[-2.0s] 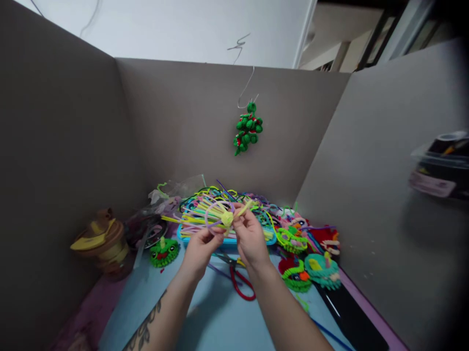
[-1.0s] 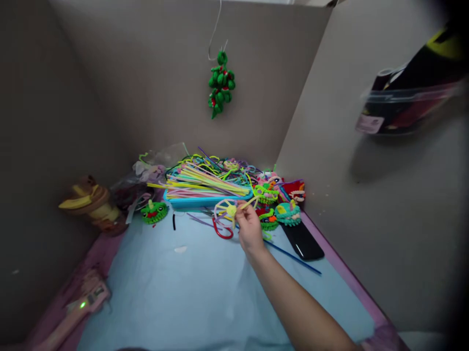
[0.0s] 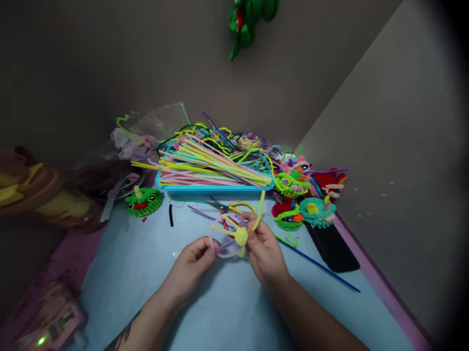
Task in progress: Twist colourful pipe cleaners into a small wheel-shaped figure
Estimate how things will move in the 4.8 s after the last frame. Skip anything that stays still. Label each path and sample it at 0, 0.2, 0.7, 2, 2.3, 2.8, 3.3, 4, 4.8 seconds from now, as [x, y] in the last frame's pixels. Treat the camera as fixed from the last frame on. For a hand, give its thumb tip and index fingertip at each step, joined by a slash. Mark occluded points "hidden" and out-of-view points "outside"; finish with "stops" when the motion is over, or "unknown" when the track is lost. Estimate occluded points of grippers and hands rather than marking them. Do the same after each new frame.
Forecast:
yellow and purple pipe cleaner wheel: [237, 236] [236, 238] [236, 237] [235, 238] [234, 240] [235, 246] [233, 249] [229, 242] [231, 238]
left hand: [219, 248]/[220, 255] [215, 245]/[217, 254] [213, 246]/[216, 249] [221, 257]/[218, 257] [219, 258]/[212, 261] [215, 265]/[213, 262] [209, 275]/[207, 272] [202, 247]/[205, 243] [235, 266]/[226, 255]
right hand: [248, 230]/[245, 230] [246, 231]/[241, 226] [246, 232]/[241, 225] [246, 231]/[241, 225] [245, 233]/[241, 225] [248, 235]/[241, 226] [246, 237]/[238, 227] [241, 237]/[237, 230] [242, 232]/[239, 232]

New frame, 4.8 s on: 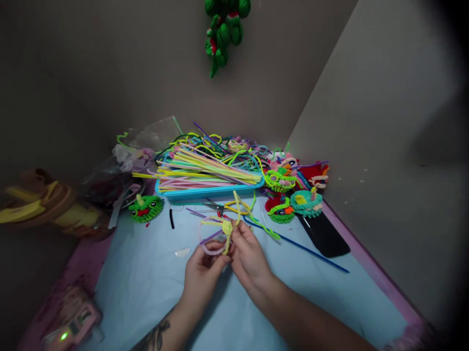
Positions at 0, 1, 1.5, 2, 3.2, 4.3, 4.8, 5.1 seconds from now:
yellow and purple pipe cleaner wheel: [224, 231] [222, 234] [223, 235] [222, 234] [224, 230] [220, 235] [212, 243] [212, 241]
left hand: [229, 256]/[221, 247] [224, 259]/[226, 261] [221, 263]/[223, 270] [221, 262]/[218, 267] [223, 252]/[220, 255] [214, 247]/[207, 232] [213, 249]/[212, 239] [213, 249]/[211, 236]
right hand: [232, 224]/[231, 225] [231, 226]/[230, 225] [230, 228]/[228, 227] [230, 229]/[227, 228] [235, 224]/[233, 226] [229, 234]/[227, 238] [218, 242]/[222, 251] [220, 242]/[220, 247]

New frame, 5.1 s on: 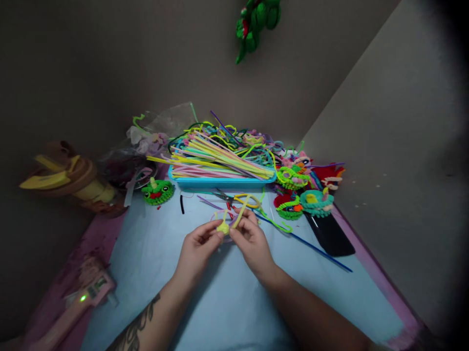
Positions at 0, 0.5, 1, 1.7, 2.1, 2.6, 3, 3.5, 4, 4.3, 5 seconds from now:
yellow and purple pipe cleaner wheel: [224, 228] [222, 226] [222, 227] [213, 223] [201, 217] [211, 225] [223, 233] [222, 230] [214, 222] [211, 221] [209, 220]
left hand: [224, 235]/[222, 223] [224, 233]/[220, 223] [223, 232]/[220, 225] [213, 227]/[208, 217] [196, 223]/[196, 213] [214, 231]/[209, 219] [225, 240]/[222, 228] [224, 237]/[219, 225] [215, 229]/[209, 219] [212, 227]/[206, 217] [213, 227]/[205, 218]
right hand: [231, 230]/[232, 234] [231, 231]/[229, 233] [228, 234]/[225, 230] [245, 224]/[244, 224] [252, 212]/[242, 215] [248, 218]/[247, 219] [245, 221]/[245, 222] [229, 235]/[228, 232] [245, 225]/[243, 222] [217, 260]/[204, 248] [216, 271]/[212, 273]

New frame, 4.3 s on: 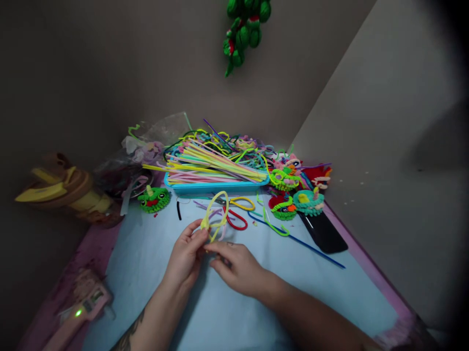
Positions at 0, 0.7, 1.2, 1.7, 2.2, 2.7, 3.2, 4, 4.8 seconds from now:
yellow and purple pipe cleaner wheel: [208, 224] [206, 224] [220, 234] [220, 236] [205, 224] [203, 227] [209, 229] [222, 242] [234, 229]
left hand: [209, 230]/[203, 221] [209, 230]/[201, 222] [223, 242]/[216, 231] [224, 243]/[217, 233] [206, 229]/[199, 220] [209, 233]/[203, 225] [214, 234]/[208, 224] [226, 249]/[224, 240] [225, 246]/[225, 247]
right hand: [214, 263]/[201, 251] [214, 273]/[210, 276] [231, 238]/[227, 238] [232, 238]/[227, 239] [225, 254]/[207, 249] [224, 265]/[227, 272] [225, 242]/[225, 232] [227, 236]/[231, 239] [243, 232]/[241, 233]

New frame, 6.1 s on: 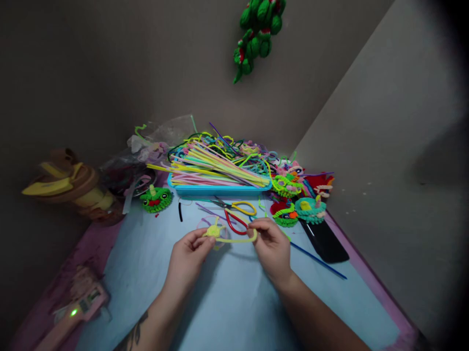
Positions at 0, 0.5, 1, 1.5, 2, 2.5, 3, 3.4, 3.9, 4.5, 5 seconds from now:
yellow and purple pipe cleaner wheel: [214, 231] [202, 224] [209, 228] [219, 236] [221, 238] [221, 237] [210, 227] [212, 227] [216, 231] [225, 239] [215, 232]
left hand: [218, 237]/[213, 232] [205, 232]/[198, 225] [212, 234]/[206, 229] [222, 242]/[218, 237] [223, 244]/[219, 241] [223, 245]/[218, 240] [213, 234]/[211, 231] [215, 236]/[211, 232] [219, 240]/[212, 234] [230, 250]/[224, 243] [221, 240]/[211, 236]
right hand: [251, 230]/[249, 229] [247, 243]/[240, 242] [255, 224]/[253, 226] [245, 230]/[246, 233] [247, 226]/[247, 232] [228, 254]/[229, 253] [229, 251]/[228, 246] [214, 278]/[205, 275] [230, 256]/[227, 256] [236, 240]/[238, 240] [214, 282]/[209, 271]

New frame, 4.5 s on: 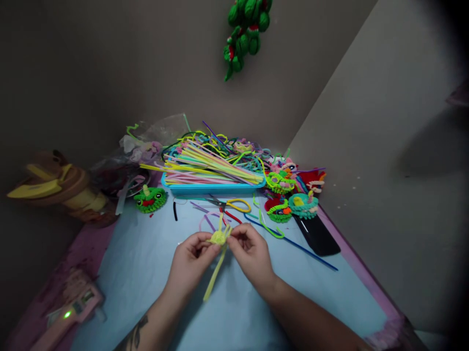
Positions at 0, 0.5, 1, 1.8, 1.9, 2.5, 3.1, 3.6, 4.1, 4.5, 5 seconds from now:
yellow and purple pipe cleaner wheel: [218, 237] [208, 230] [207, 229] [218, 236] [218, 236] [218, 236] [208, 229] [207, 233] [210, 232] [222, 244] [219, 239]
left hand: [222, 247]/[217, 241] [213, 238]/[204, 234] [213, 236]/[206, 233] [220, 246]/[219, 242] [220, 247]/[219, 242] [220, 245]/[221, 243] [213, 235]/[211, 234] [213, 235]/[205, 237] [214, 236]/[209, 232] [226, 251]/[219, 245] [216, 241]/[217, 235]
right hand: [229, 237]/[231, 237] [207, 279]/[202, 269] [204, 324]/[184, 327] [228, 239]/[228, 238] [229, 238]/[228, 237] [226, 241]/[222, 240] [224, 243]/[216, 239] [216, 264]/[217, 268] [220, 254]/[218, 254] [233, 232]/[232, 235] [227, 238]/[225, 233]

